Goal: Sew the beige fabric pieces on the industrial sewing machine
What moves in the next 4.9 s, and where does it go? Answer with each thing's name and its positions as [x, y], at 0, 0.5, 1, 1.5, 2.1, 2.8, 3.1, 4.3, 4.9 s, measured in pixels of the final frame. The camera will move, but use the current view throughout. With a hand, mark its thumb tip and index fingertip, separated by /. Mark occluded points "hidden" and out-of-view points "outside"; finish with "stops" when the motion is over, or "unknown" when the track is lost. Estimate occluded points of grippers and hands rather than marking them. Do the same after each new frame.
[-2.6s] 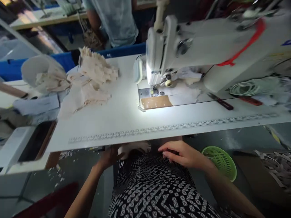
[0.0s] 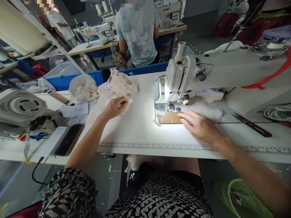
beige fabric piece: [117, 114] [141, 124] [148, 122] [150, 122] [152, 125] [153, 124] [154, 124] [145, 121] [139, 131]
sheer white mesh piece: hidden [162, 121] [165, 120] [165, 119] [167, 118] [171, 113] [171, 113] [165, 111] [157, 118]
left hand: [126, 103]/[126, 105] [163, 113]/[161, 115] [164, 113]/[161, 114] [165, 112]/[162, 114] [165, 120]/[169, 117] [167, 116]/[168, 116] [168, 117]/[167, 118] [156, 106]/[155, 108] [148, 114]/[147, 119]

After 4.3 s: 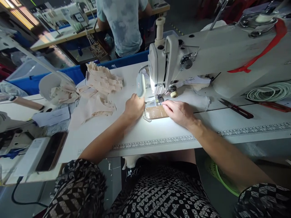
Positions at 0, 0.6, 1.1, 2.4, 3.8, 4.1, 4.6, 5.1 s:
beige fabric piece: [134, 120] [125, 136] [110, 138] [116, 119] stops
beige fabric piece: hidden hidden hidden [88, 111] [141, 123] [142, 124] [140, 123] [141, 121]
sheer white mesh piece: [154, 105] [146, 115] hidden [153, 114] [155, 114] [157, 114] [157, 112] [159, 106]
left hand: [144, 101]/[143, 103] [135, 112]/[135, 117] [120, 115]/[121, 116] [93, 97]/[91, 103] [153, 108]/[153, 109] [152, 108]/[153, 110] [154, 112]/[156, 113] [155, 113]/[156, 110]
right hand: [165, 104]/[162, 106] [150, 109]/[151, 112] unknown

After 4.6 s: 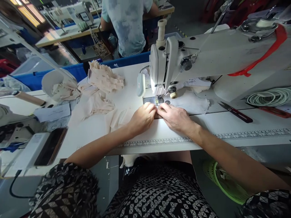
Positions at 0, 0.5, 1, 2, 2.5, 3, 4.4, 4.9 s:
beige fabric piece: [116, 119] [116, 119] [116, 119] [116, 119] [118, 130] [118, 134] hidden [132, 158]
beige fabric piece: [139, 122] [140, 121] [140, 119] [139, 119] [131, 122] [134, 126] hidden hidden
sheer white mesh piece: [156, 112] [158, 106] [159, 105] [160, 102] [145, 108] [147, 112] hidden hidden
left hand: [153, 112]/[155, 113] [154, 113]/[156, 110] [156, 111]/[156, 111] [154, 107]/[156, 106] [137, 102]/[136, 104] [140, 109]/[137, 112] unknown
right hand: [163, 114]/[158, 112] [172, 108]/[163, 105] [169, 106]/[163, 105] [169, 98]/[168, 105] [136, 141]/[134, 121] [136, 152]/[136, 128] [164, 165]/[162, 164] [191, 97]/[189, 96]

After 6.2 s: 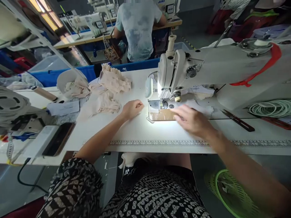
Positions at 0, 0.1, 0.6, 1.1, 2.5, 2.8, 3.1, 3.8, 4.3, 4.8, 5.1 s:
beige fabric piece: hidden hidden hidden hidden [129, 119] [138, 118] [139, 119] [140, 120] [136, 118] [136, 118] [138, 119]
sheer white mesh piece: [157, 111] [154, 113] [153, 115] [152, 114] [154, 117] stops
left hand: [142, 106]/[141, 109] [143, 106]/[141, 109] [143, 108]/[142, 109] [142, 108]/[141, 107] [147, 108]/[145, 111] [157, 110]/[155, 111] [156, 111]/[154, 112] [156, 110]/[154, 111] [156, 105]/[153, 107] [156, 108]/[153, 110] [156, 110]/[153, 111]

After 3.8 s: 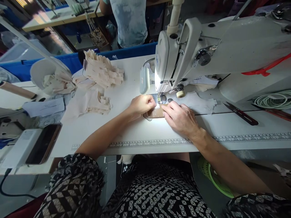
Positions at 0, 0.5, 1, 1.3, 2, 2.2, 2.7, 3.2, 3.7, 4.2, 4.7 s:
beige fabric piece: [136, 117] [130, 116] [130, 116] [133, 117] [137, 117] [137, 118] [141, 122] [141, 119] [142, 118] stops
sheer white mesh piece: [156, 113] [153, 113] [153, 113] [153, 113] [156, 113] [156, 113] [158, 110] [160, 105] [161, 105] [163, 102] [163, 102]
left hand: [154, 105]/[151, 107] [153, 100]/[149, 103] [153, 103]/[150, 105] [153, 106]/[150, 107] [155, 105]/[153, 107] [155, 106]/[153, 108] [156, 112]/[158, 111] [156, 111]/[159, 107] [157, 109]/[160, 105] [157, 108]/[159, 106] [155, 105]/[158, 103]
right hand: [165, 111]/[162, 111] [163, 112]/[160, 112] [163, 112]/[161, 113] [163, 112]/[161, 112] [165, 111]/[164, 113] [165, 112]/[160, 110] [163, 112]/[160, 111] [171, 106]/[164, 106] [170, 107]/[166, 109] [171, 93]/[171, 101] [173, 94]/[173, 101]

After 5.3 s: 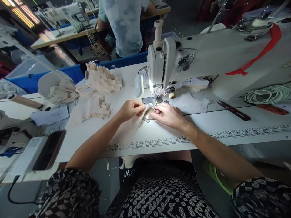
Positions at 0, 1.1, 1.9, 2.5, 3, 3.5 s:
beige fabric piece: [139, 120] hidden [113, 133] [102, 131] stops
sheer white mesh piece: [150, 111] [154, 116] [151, 114] stops
right hand: [152, 113]/[156, 116] [158, 109]/[158, 111] [164, 110]/[158, 113] [162, 111]/[157, 113] stops

